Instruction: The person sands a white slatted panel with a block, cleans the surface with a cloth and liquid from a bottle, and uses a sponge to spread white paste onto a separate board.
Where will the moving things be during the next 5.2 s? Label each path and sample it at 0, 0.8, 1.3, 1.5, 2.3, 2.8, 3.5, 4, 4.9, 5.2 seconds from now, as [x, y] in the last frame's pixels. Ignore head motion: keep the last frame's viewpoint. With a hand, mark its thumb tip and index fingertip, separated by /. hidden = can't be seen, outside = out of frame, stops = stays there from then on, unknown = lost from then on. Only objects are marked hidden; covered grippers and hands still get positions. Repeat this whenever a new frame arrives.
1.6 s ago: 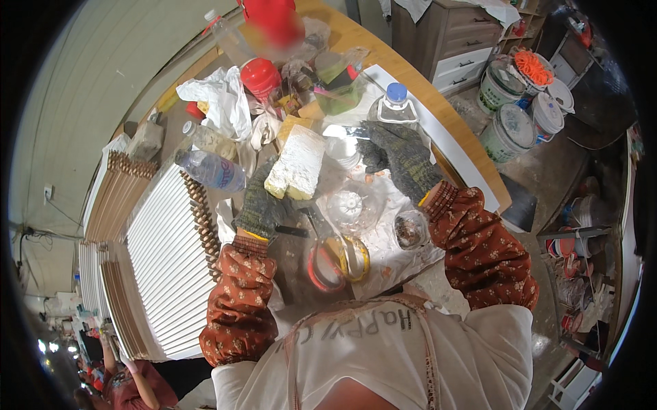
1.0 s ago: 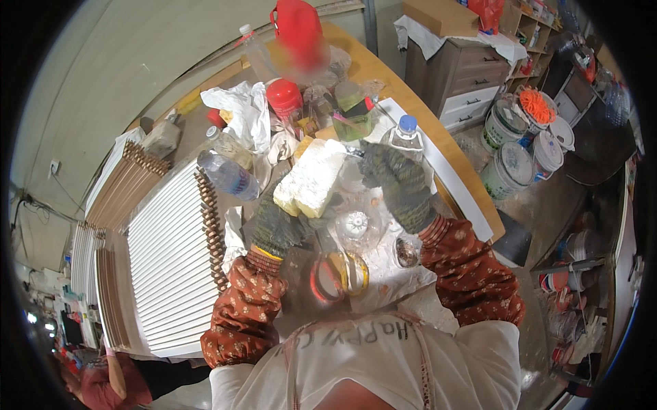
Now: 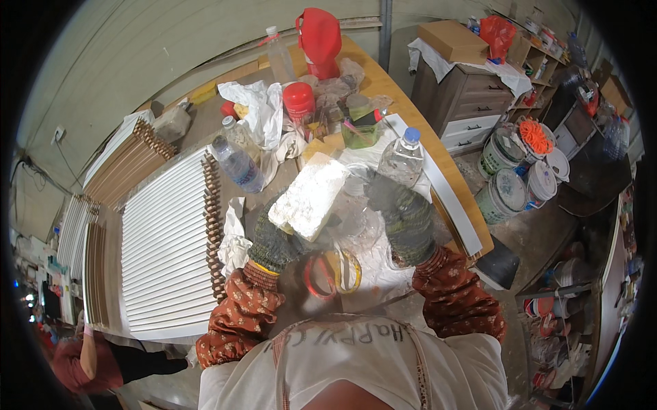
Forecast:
yellow sponge block coated with white paste: [308, 198] [304, 201] [313, 221] [316, 226] [314, 215] [315, 225] [311, 218] [306, 207] [301, 201] [318, 192]
flat metal scraper blade: [357, 173] [349, 181] [355, 189] [350, 179] [342, 204] [353, 190] [360, 191] [356, 186] [361, 167] [363, 183]
left hand: [322, 226]/[319, 188] [317, 224]/[318, 193] [307, 229]/[312, 206] [305, 236]/[312, 214] [304, 226]/[312, 208] [300, 230]/[311, 215] [277, 214]/[300, 204] [283, 208]/[303, 197] [274, 202]/[296, 193] [295, 190]/[316, 185]
right hand: [374, 203]/[370, 179] [370, 222]/[359, 209] [383, 195]/[370, 185] [383, 184]/[369, 176] [373, 218]/[360, 203] [382, 204]/[373, 187] [384, 209]/[376, 200] [380, 211]/[374, 199] [382, 177]/[380, 166] [376, 192]/[373, 174]

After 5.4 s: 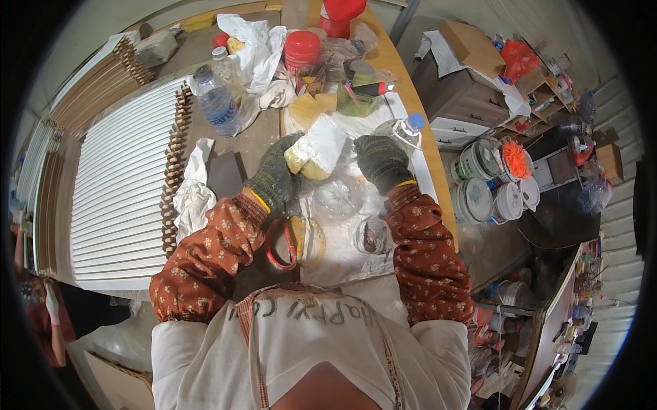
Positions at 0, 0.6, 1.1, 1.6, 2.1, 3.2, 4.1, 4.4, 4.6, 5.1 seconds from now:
yellow sponge block coated with white paste: [316, 148] [323, 145] [304, 141] [307, 136] [319, 133] [316, 138] [304, 164] [301, 166] [296, 167] [288, 169]
flat metal scraper blade: [350, 155] [356, 152] [360, 146] [363, 132] [364, 131] [366, 144] [342, 164] [356, 149] [356, 166] [360, 151]
left hand: [299, 135]/[318, 138] [306, 133]/[324, 135] [285, 131]/[304, 131] [293, 131]/[311, 128] [329, 154]/[336, 132] [319, 156]/[329, 135] [305, 188]/[315, 159] [300, 187]/[308, 159] [292, 191]/[298, 160] [278, 185]/[287, 162]
right hand: [362, 159]/[363, 151] [365, 159]/[365, 159] [374, 147]/[370, 153] [386, 143]/[377, 139] [376, 167]/[375, 139] [377, 171]/[373, 148] [375, 191]/[366, 171] [378, 184]/[366, 164] [382, 203]/[366, 184] [380, 185]/[369, 163]

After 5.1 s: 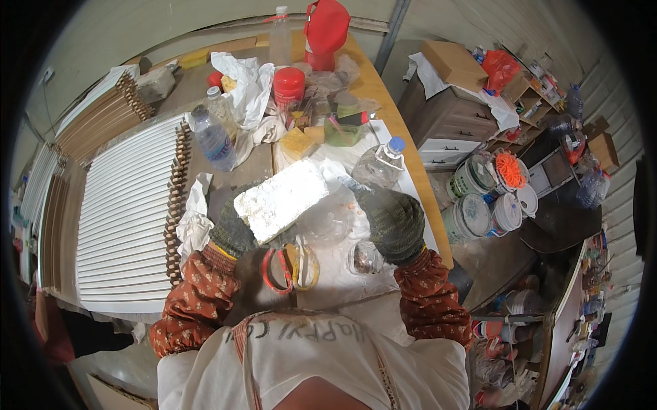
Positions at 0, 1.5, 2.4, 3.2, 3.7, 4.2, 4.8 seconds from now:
yellow sponge block coated with white paste: [281, 200] [271, 243] [266, 247] [253, 217] [249, 224] [244, 229] [242, 242]
flat metal scraper blade: [344, 178] [312, 194] [300, 223] [283, 212] [280, 225] [258, 232] [259, 232]
left hand: [273, 215]/[281, 193] [235, 239]/[251, 222] [230, 237]/[245, 225] [239, 234]/[244, 205] [236, 248]/[240, 214] [230, 255]/[234, 212] [211, 254]/[232, 227]
right hand: [365, 208]/[352, 189] [349, 204]/[335, 192] [331, 233]/[306, 222] [315, 230]/[304, 211] [313, 230]/[300, 223] [298, 225]/[286, 220] [290, 221]/[279, 215]

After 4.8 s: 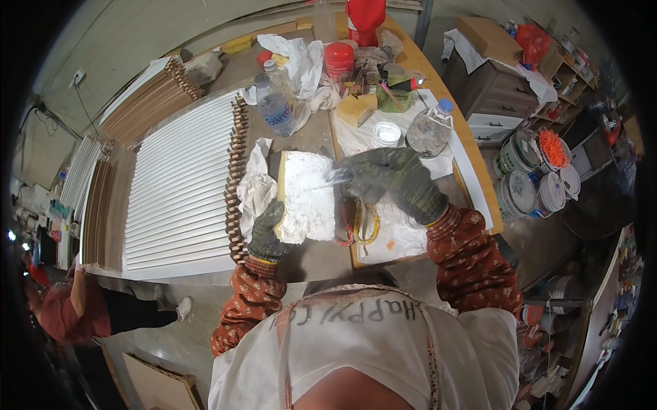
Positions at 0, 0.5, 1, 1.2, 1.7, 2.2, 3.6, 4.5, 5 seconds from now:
yellow sponge block coated with white paste: [306, 197] [302, 218] [295, 227] [296, 224] [297, 223] [300, 223] [307, 219] [303, 216] [301, 208]
flat metal scraper blade: [327, 179] [328, 163] [324, 175] [336, 163] [323, 177] [338, 157] [334, 197] [354, 184] [334, 204]
left hand: [275, 207]/[296, 183] [275, 213]/[290, 200] [267, 213]/[285, 203] [267, 214]/[285, 205] [280, 216]/[296, 202] [270, 206]/[289, 198] [301, 233]/[302, 214] [303, 222]/[308, 205] [304, 222]/[306, 204]
right hand: [359, 167]/[347, 165] [360, 159]/[349, 156] [358, 163]/[347, 161] [367, 157]/[356, 155] [364, 205]/[345, 189] [368, 188]/[353, 167] [365, 211]/[360, 195] [382, 203]/[376, 192] [369, 209]/[358, 202]

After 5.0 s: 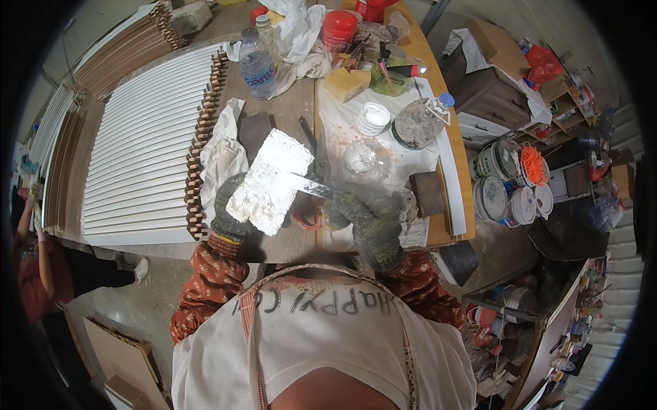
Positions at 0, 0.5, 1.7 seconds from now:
yellow sponge block coated with white paste: [270, 181] [268, 185] [275, 196]
flat metal scraper blade: [307, 186] [313, 183] [286, 182]
left hand: [271, 198]/[275, 177] [269, 202]/[272, 183] [267, 215]/[265, 190]
right hand: [345, 198]/[334, 187] [346, 194]/[340, 183] [318, 210]/[307, 194]

